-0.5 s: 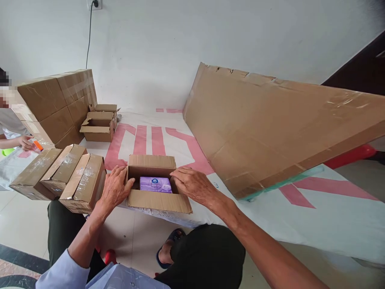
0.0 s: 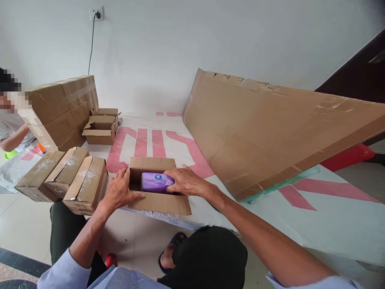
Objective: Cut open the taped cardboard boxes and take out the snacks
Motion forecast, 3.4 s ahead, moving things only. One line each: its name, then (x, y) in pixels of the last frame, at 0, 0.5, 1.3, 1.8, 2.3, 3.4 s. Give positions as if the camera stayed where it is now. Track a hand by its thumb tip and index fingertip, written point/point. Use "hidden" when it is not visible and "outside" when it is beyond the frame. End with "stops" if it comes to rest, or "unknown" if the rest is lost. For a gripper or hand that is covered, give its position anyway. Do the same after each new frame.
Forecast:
small cardboard box: (156, 189) (156, 192) (156, 192) (158, 188) (157, 165) (100, 142)
purple packet: (156, 182) (153, 163) (138, 150) (172, 136) hidden hidden
left hand: (142, 195)/(133, 170) (146, 166)/(145, 155) (136, 158)/(134, 152) (153, 195)/(146, 182) (133, 174)/(137, 175) (90, 146)/(90, 146)
right hand: (169, 187)/(167, 184) (166, 153)/(159, 152) (149, 154)/(148, 156) (176, 144)/(175, 143) unknown

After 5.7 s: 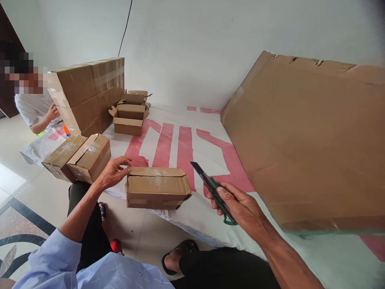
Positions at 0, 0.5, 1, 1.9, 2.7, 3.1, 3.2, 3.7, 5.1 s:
green utility knife: (215, 193) (173, 175) (182, 172) hidden hidden (231, 207) stops
small cardboard box: (158, 187) (157, 189) (173, 195) (176, 189) (175, 192) (174, 194) (175, 196) (177, 198) (175, 190)
green drink carton: hidden hidden hidden hidden (171, 195) (166, 197) (167, 198) (169, 195) (162, 147)
left hand: (130, 169)/(133, 168) (129, 184)/(130, 181) (145, 197)/(155, 181) (148, 194)/(151, 165) (149, 209)/(154, 169) (148, 211)/(151, 166) (148, 212)/(151, 166) (149, 211)/(154, 169) (162, 141)/(161, 140)
right hand: (214, 186)/(206, 188) (169, 177)/(162, 178) (178, 175)/(171, 176) unknown

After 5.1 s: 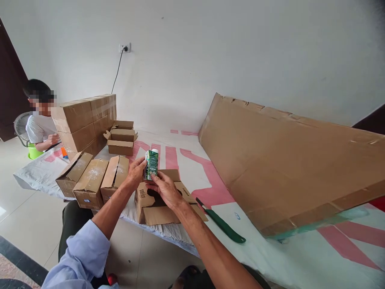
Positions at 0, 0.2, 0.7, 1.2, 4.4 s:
small cardboard box: (165, 201) (165, 201) (165, 201) (170, 189) (119, 146)
green drink carton: (152, 165) (149, 166) (157, 163) (207, 153) hidden
small cardboard box: (115, 177) (115, 177) (115, 177) (115, 177) (121, 182)
left hand: (151, 160)/(151, 159) (148, 161)/(148, 162) (155, 168)/(153, 169) (160, 204)/(163, 205) (119, 173)/(122, 159)
right hand: (150, 174)/(148, 173) (147, 174)/(147, 174) (155, 172)/(156, 171) (202, 164)/(204, 161) unknown

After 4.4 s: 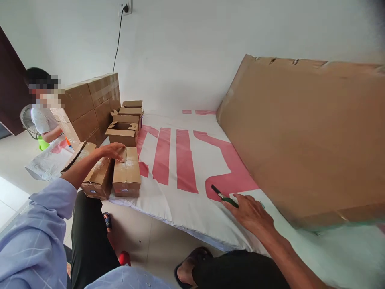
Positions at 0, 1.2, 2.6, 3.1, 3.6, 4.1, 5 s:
green utility knife: hidden (187, 195) (176, 175) (168, 172) (235, 182) (220, 195) hidden
small cardboard box: (126, 171) (152, 179) (153, 190) (151, 190) (154, 186) (171, 197) (187, 205)
red snack bag: hidden hidden hidden hidden (165, 185) (165, 185) (175, 192)
small cardboard box: (79, 160) (79, 160) (79, 160) (79, 160) (79, 160) (79, 160) (121, 146)
left hand: (124, 162)/(126, 147) (122, 158)/(127, 156) (140, 183)/(147, 175) (141, 185)/(148, 174) (145, 191)/(145, 167) (155, 206)/(154, 166) (137, 154)/(135, 146)

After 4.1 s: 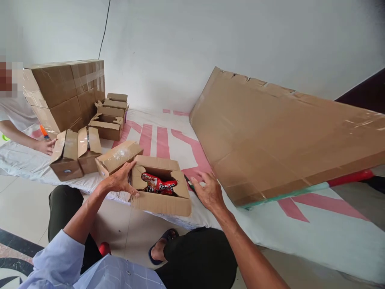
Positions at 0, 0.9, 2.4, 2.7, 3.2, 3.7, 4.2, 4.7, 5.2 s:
green utility knife: (191, 185) hidden hidden hidden hidden (205, 195) stops
small cardboard box: (159, 187) (175, 193) (175, 193) (175, 193) (175, 193) (175, 193) (175, 193) (163, 195) (167, 194)
red snack bag: (159, 184) (155, 184) (162, 186) (164, 186) (164, 186) (159, 185) (153, 185) (153, 184) (167, 164)
small cardboard box: (119, 158) (119, 158) (119, 158) (119, 158) (130, 166) (124, 161) (104, 166) (101, 162) (101, 162)
small cardboard box: (89, 149) (106, 139) (100, 147) (96, 154) (79, 157) stops
small cardboard box: (66, 155) (66, 155) (78, 160) (72, 162) (52, 160) stops
left hand: (139, 197)/(138, 160) (122, 148)/(120, 141) (100, 153)/(110, 148) (94, 163)/(109, 154) (131, 161)/(138, 151) (130, 153)/(131, 148) (119, 156)/(120, 154) (138, 184)/(144, 172) (144, 191)/(140, 163)
right hand: (191, 178)/(189, 175) (161, 190)/(159, 184) (167, 191)/(166, 190) (167, 192)/(167, 191) (167, 192)/(167, 190) (164, 192)/(162, 189) (160, 191)/(159, 188) (159, 186)/(156, 184) (181, 161)/(181, 162)

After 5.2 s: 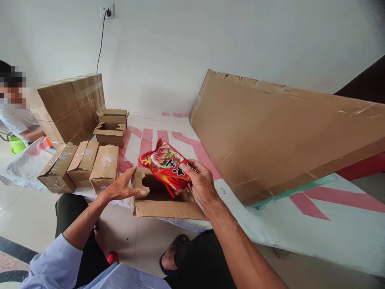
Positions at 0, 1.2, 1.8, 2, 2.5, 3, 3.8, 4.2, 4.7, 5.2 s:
small cardboard box: (165, 195) (159, 194) (159, 194) (159, 194) (161, 187) (140, 136) (108, 127) (108, 130) (109, 133) (110, 136)
red snack bag: (167, 167) (139, 141) (138, 142) (143, 141) (171, 139) (149, 138) (127, 137) (125, 134) (125, 137) hidden
left hand: (146, 195)/(141, 168) (134, 146)/(132, 146) (137, 146)/(133, 146) (140, 149)/(134, 146) (152, 201)/(153, 197) (115, 139)/(117, 141) (94, 132)/(97, 134) (94, 135)/(96, 136) unknown
right hand: (179, 163)/(181, 165) (142, 149)/(141, 147) (141, 150)/(141, 149) (149, 149)/(149, 146) (175, 147)/(176, 147) (147, 149)/(150, 150) (125, 139)/(123, 139) (124, 136)/(122, 136) (125, 137)/(126, 137) unknown

